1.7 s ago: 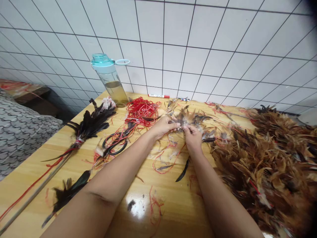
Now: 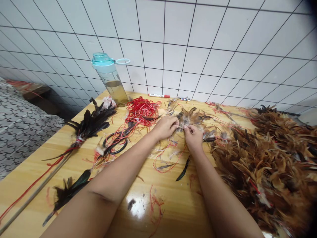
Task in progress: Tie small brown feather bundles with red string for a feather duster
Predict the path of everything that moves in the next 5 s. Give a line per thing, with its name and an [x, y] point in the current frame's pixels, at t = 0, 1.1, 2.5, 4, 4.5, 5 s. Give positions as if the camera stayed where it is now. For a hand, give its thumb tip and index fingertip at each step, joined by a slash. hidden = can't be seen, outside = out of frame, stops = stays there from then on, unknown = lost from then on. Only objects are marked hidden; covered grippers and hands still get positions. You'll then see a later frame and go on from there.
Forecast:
left hand: [177, 126]/[178, 127] [182, 125]/[182, 127] [182, 124]/[176, 126] [172, 128]/[172, 129] [178, 127]/[180, 129] [173, 114]/[171, 114]
right hand: [185, 126]/[184, 131] [184, 127]/[183, 131] [178, 128]/[178, 128] [185, 124]/[185, 129] [184, 128]/[181, 130] [187, 125]/[184, 129]

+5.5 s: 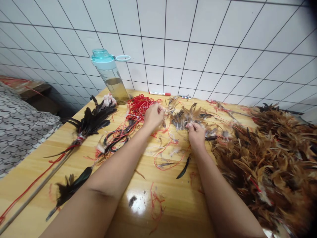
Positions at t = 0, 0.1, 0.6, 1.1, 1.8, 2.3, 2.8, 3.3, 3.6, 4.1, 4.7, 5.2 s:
small brown feather bundle: [191, 116] [191, 116] [191, 117] [191, 117] [186, 117] [186, 116] [186, 116] [188, 116] [189, 116] [186, 116] [184, 118] [183, 117]
left hand: [164, 111]/[163, 112] [165, 115]/[162, 118] [163, 128]/[161, 129] [172, 114]/[170, 115] [181, 122]/[178, 119] [182, 121]/[178, 120] [180, 121]/[175, 123] [175, 128]/[174, 129] [176, 120]/[174, 122] [183, 124]/[177, 125] [183, 126]/[179, 125] [182, 126]/[178, 125]
right hand: [189, 123]/[186, 127] [189, 124]/[186, 127] [189, 124]/[185, 128] [188, 123]/[185, 127] [182, 125]/[178, 127] [182, 125]/[180, 129] [182, 125]/[180, 129] unknown

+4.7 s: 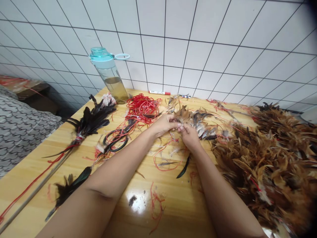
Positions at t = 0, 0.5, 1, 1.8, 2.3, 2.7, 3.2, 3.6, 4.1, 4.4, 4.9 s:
small brown feather bundle: [184, 117] [183, 116] [189, 116] [188, 116] [186, 117] [186, 117] [191, 116] [192, 116] [189, 116] [186, 116] [183, 117]
left hand: [183, 126]/[179, 124] [182, 126]/[178, 124] [173, 120]/[170, 123] [170, 115]/[169, 114] [181, 120]/[178, 120] [182, 122]/[181, 120] [176, 118]/[172, 119] [178, 119]/[174, 119] [171, 116]/[166, 118] [179, 122]/[175, 121] [180, 124]/[177, 123]
right hand: [181, 128]/[179, 132] [178, 128]/[176, 131] [187, 122]/[184, 127] [185, 124]/[182, 128] [183, 125]/[180, 128] [181, 125]/[178, 129] [188, 122]/[184, 126] [190, 122]/[185, 125] [186, 123]/[182, 126] [183, 124]/[179, 128] [182, 126]/[179, 131]

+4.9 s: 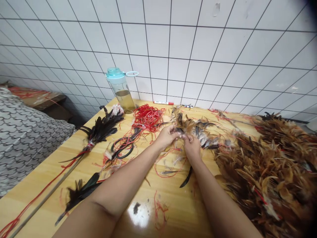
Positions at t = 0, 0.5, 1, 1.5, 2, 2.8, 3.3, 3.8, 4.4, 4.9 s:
small brown feather bundle: [186, 126] [184, 126] [184, 126] [183, 126] [184, 127] [183, 126] [182, 126] [182, 127] [193, 123] [193, 123]
left hand: [182, 134]/[180, 132] [182, 136]/[179, 132] [184, 136]/[181, 135] [183, 134]/[180, 134] [180, 130]/[176, 132] [184, 135]/[180, 135] [184, 137]/[181, 134] [181, 136]/[176, 134] [174, 128]/[176, 127] [181, 136]/[179, 136]
right hand: [184, 135]/[181, 139] [181, 137]/[179, 140] [183, 137]/[179, 142] [181, 137]/[177, 140] [179, 136]/[177, 138] [179, 137]/[179, 141] [181, 136]/[180, 141] [176, 138]/[174, 141] [189, 130]/[190, 135] unknown

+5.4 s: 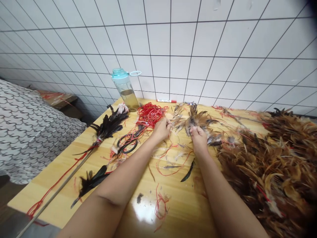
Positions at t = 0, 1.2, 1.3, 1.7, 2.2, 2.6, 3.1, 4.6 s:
small brown feather bundle: [195, 120] [195, 121] [195, 121] [195, 120] [194, 121] [194, 121] [191, 121] [185, 123]
left hand: [170, 125]/[171, 125] [180, 133]/[178, 134] [179, 132]/[179, 132] [182, 133]/[178, 132] [181, 135]/[176, 131] [175, 125]/[174, 127] [181, 124]/[177, 125] [186, 132]/[184, 128]
right hand: [193, 126]/[191, 133] [193, 126]/[190, 134] [192, 127]/[189, 134] [192, 127]/[189, 133] [192, 128]/[189, 134] [192, 128]/[189, 134] [189, 129]/[187, 135] [184, 133]/[181, 136]

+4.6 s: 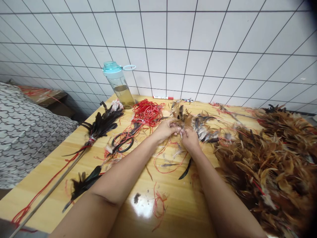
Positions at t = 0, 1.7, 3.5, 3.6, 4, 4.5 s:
small brown feather bundle: [182, 120] [185, 116] [197, 118] [197, 118] stops
left hand: [184, 129]/[181, 125] [188, 133]/[183, 130] [180, 128]/[180, 125] [180, 130]/[181, 128] [189, 139]/[190, 136] [187, 130]/[184, 131]
right hand: [182, 131]/[179, 133] [184, 126]/[185, 131] [195, 121]/[194, 128] unknown

